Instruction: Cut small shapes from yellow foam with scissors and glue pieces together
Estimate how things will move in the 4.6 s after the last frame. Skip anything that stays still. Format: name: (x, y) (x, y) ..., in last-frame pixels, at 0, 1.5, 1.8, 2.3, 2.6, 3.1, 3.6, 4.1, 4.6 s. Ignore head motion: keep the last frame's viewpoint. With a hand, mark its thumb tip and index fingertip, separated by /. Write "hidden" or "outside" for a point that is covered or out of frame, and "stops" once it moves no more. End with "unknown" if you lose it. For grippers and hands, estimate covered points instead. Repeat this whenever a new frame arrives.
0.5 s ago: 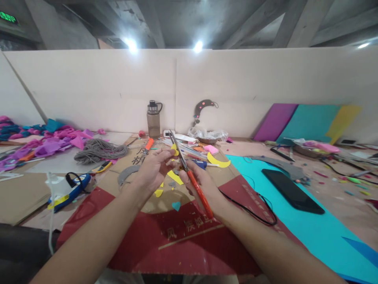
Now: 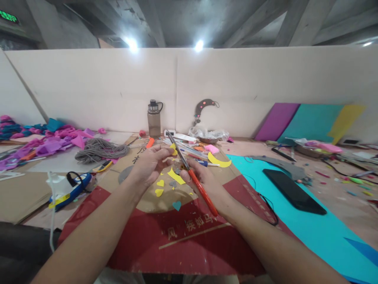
small yellow foam piece: (174, 149) (166, 156) (165, 158) (164, 160) (163, 159) (164, 161) (164, 163) stops
left hand: (174, 151)/(172, 151) (167, 156)/(166, 156) (166, 158)/(164, 159) (165, 161)/(164, 162) (165, 159)/(165, 161) (165, 163)/(161, 163) (166, 163)/(163, 164) stops
right hand: (179, 175)/(179, 171) (180, 179)/(189, 183) (180, 182)/(189, 184) (181, 184)/(187, 183) (180, 181)/(189, 182) (183, 181)/(187, 182) (186, 183)/(187, 180) (189, 184)/(187, 177) (192, 186)/(191, 181)

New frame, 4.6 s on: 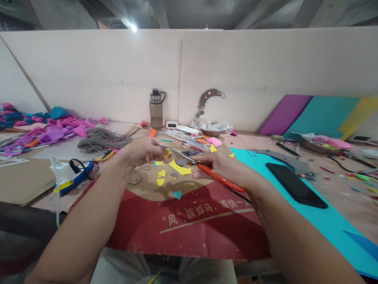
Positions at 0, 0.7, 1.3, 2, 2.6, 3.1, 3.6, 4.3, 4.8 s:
red-handled scissors: (198, 165) (191, 159) (198, 155) (201, 149) (190, 160) stops
small yellow foam piece: (167, 155) (166, 152) (181, 166) (179, 146) (170, 142) stops
left hand: (168, 155)/(166, 154) (168, 151)/(163, 152) (184, 165)/(183, 166) (181, 146)/(176, 149) (171, 143)/(167, 142) stops
right hand: (193, 176)/(192, 171) (183, 165)/(183, 162) (183, 162)/(187, 148) (188, 151)/(191, 147) (181, 164)/(186, 168) (181, 165)/(188, 169) (181, 164)/(184, 168) (179, 166)/(177, 164) (178, 166)/(182, 168)

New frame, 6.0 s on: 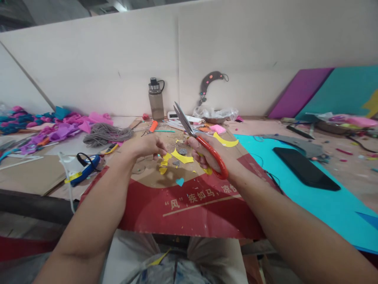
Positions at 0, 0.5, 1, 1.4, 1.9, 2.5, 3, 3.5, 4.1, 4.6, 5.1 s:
red-handled scissors: (197, 139) (190, 147) (185, 155) (191, 145) (203, 135) (210, 131) (217, 127) (210, 131) (203, 133) (215, 128) (215, 130)
yellow foam strip with pointed corners: (182, 158) (182, 158) (179, 156) (182, 147) (185, 132) (187, 136) (183, 133) (183, 132) (184, 132) stops
left hand: (167, 155)/(167, 155) (165, 154)/(167, 152) (167, 150)/(166, 149) (167, 137)/(164, 132) (186, 140)/(181, 140) (185, 133)/(185, 138) (183, 136)/(176, 136) (189, 138)/(187, 138) (185, 136)/(182, 137) (188, 138)/(179, 139) (191, 140)/(190, 134)
right hand: (186, 141)/(190, 147) (192, 151)/(188, 142) (193, 159)/(189, 148) (194, 153)/(190, 143) (187, 144)/(194, 135) unknown

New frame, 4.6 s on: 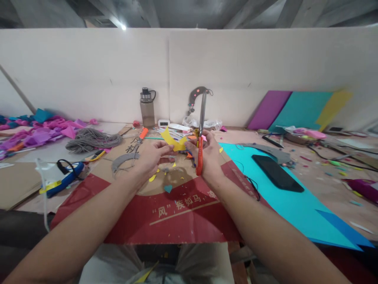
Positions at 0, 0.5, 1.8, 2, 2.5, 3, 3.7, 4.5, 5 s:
yellow foam strip with pointed corners: (174, 143) (172, 143) (174, 148) (175, 151) (175, 151) (174, 150) (179, 151) stops
left hand: (176, 146)/(169, 147) (179, 148)/(179, 143) (173, 142)/(173, 141) (178, 150)/(177, 149) (178, 148)/(176, 152) (177, 146)/(173, 152) (181, 150)/(181, 152) (180, 147)/(177, 152) (181, 151)/(180, 149)
right hand: (185, 140)/(197, 132) (184, 142)/(195, 135) (181, 145)/(190, 137) (181, 144)/(190, 138) (180, 143)/(188, 138) (180, 143)/(189, 139) (182, 143)/(193, 138) stops

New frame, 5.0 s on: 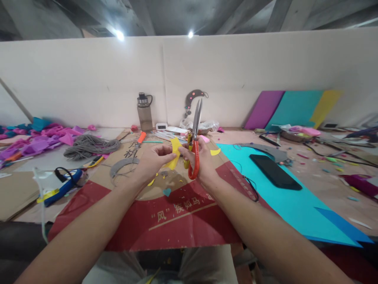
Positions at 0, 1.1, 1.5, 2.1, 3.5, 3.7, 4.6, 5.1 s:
red-handled scissors: (194, 142) (194, 143) (194, 143) (194, 143) (184, 149) (177, 155) (175, 159) (175, 159)
yellow foam strip with pointed corners: (175, 154) (173, 153) (173, 153) (175, 153) (162, 147) (153, 143) (149, 143) (149, 144)
left hand: (178, 154)/(177, 153) (175, 150)/(173, 153) (175, 150)/(173, 154) (178, 155)/(177, 153) (163, 141)/(159, 145) (155, 137)/(149, 141) (152, 138)/(145, 142) (152, 138)/(145, 142)
right hand: (179, 146)/(189, 140) (178, 147)/(187, 141) (178, 147)/(188, 142) (179, 147)/(188, 142) (172, 155)/(177, 145) (166, 156)/(168, 156) (165, 164)/(168, 164) (165, 165)/(167, 164)

